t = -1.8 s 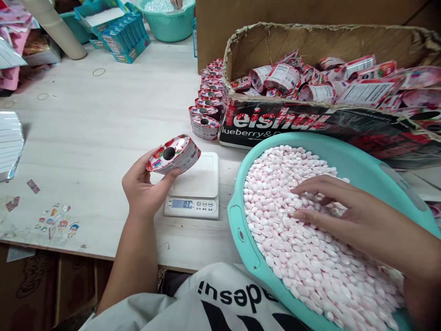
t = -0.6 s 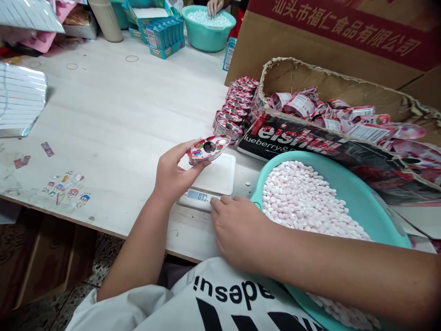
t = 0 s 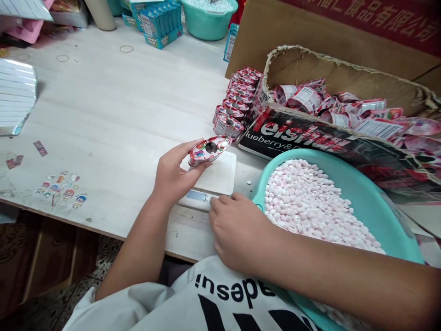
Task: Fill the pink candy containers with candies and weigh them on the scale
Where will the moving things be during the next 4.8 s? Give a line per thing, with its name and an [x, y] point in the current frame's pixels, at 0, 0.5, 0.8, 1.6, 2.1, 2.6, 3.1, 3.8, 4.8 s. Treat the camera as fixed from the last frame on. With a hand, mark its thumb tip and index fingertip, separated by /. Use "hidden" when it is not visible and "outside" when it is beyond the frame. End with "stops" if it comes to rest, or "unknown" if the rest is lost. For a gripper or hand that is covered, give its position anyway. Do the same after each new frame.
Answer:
pink oval candy container: [209, 151] [207, 149] [207, 150] [197, 148] [209, 160] stops
left hand: [208, 162]/[205, 142] [207, 162]/[203, 142] [207, 163]/[203, 143] [200, 161]/[189, 138] [206, 168]/[196, 136] [90, 129]/[136, 133] [114, 129]/[147, 137] [204, 159]/[205, 145] [187, 153]/[187, 139]
right hand: [212, 235]/[217, 225] [289, 234]/[259, 221] [300, 228]/[286, 197] [324, 221]/[309, 215] [321, 228]/[303, 208] [315, 230]/[301, 221] [312, 228]/[306, 235] [314, 219]/[304, 219] [303, 220]/[306, 225]

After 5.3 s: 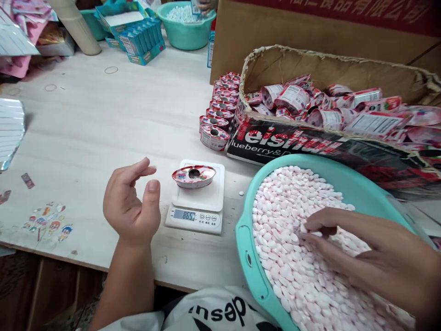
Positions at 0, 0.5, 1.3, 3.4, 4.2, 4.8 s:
pink oval candy container: hidden hidden hidden [414, 64] [331, 207] [365, 227]
handful of pale pink candies: hidden hidden hidden hidden [339, 244] outside
left hand: [155, 181]/[149, 161] [171, 182]/[167, 163] [148, 174]/[143, 159] [421, 99]/[376, 82] [342, 226]/[348, 195] [364, 233]/[386, 219]
right hand: [305, 235]/[306, 233] [287, 220]/[288, 221] [223, 171]/[210, 177] [353, 245]/[341, 196] [325, 265]/[314, 227] outside

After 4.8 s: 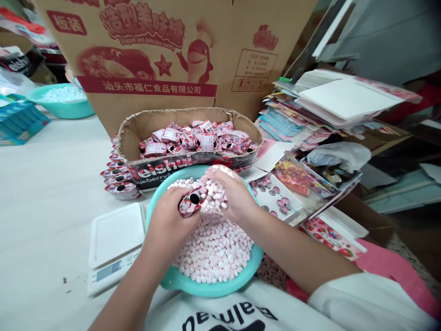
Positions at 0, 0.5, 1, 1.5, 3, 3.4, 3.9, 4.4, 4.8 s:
pink oval candy container: [192, 201] [194, 209] [192, 211] [188, 210] [189, 209] [192, 209] [184, 208] [101, 230] [116, 224]
handful of pale pink candies: [214, 195] [204, 192] [198, 196] hidden hidden hidden hidden hidden hidden
left hand: [194, 204]/[196, 193] [198, 212]/[198, 196] [199, 212]/[198, 204] [196, 212]/[194, 192] [197, 214]/[188, 186] [195, 211]/[193, 191] [183, 218]/[178, 194] [108, 234]/[91, 211] [159, 142]/[161, 130]
right hand: [207, 172]/[209, 173] [197, 174]/[201, 173] [196, 172]/[199, 178] [205, 234]/[202, 207] [201, 221]/[191, 208] [208, 218]/[206, 214] [227, 195]/[215, 198] [209, 192]/[204, 198] [199, 211]/[198, 201]

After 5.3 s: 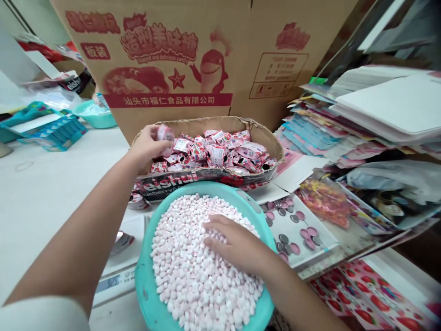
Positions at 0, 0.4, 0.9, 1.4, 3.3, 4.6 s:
pink oval candy container: [164, 138] [145, 226] [176, 217] [191, 228] [185, 230] [189, 231]
handful of pale pink candies: hidden hidden [211, 239] [219, 209] [215, 215] hidden
left hand: [170, 148]/[162, 133] [90, 226]/[166, 197] [185, 225]/[170, 190] [191, 236]/[196, 214] [187, 235]/[192, 214] [188, 239]/[196, 219]
right hand: [204, 238]/[203, 223] [185, 240]/[186, 209] [200, 252]/[200, 236] [211, 198]/[217, 193] [205, 199]/[210, 197] unknown

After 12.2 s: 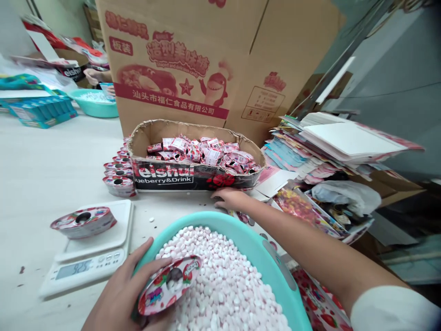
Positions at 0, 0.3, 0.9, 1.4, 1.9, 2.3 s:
teal basin of candies: hidden [220, 295] [217, 299] [217, 301] [215, 301] [210, 293]
right hand: [213, 205]/[212, 200] [211, 202]/[214, 200] [231, 264]/[236, 266] [250, 213]/[259, 223] [195, 203]/[187, 196] [193, 208]/[193, 201]

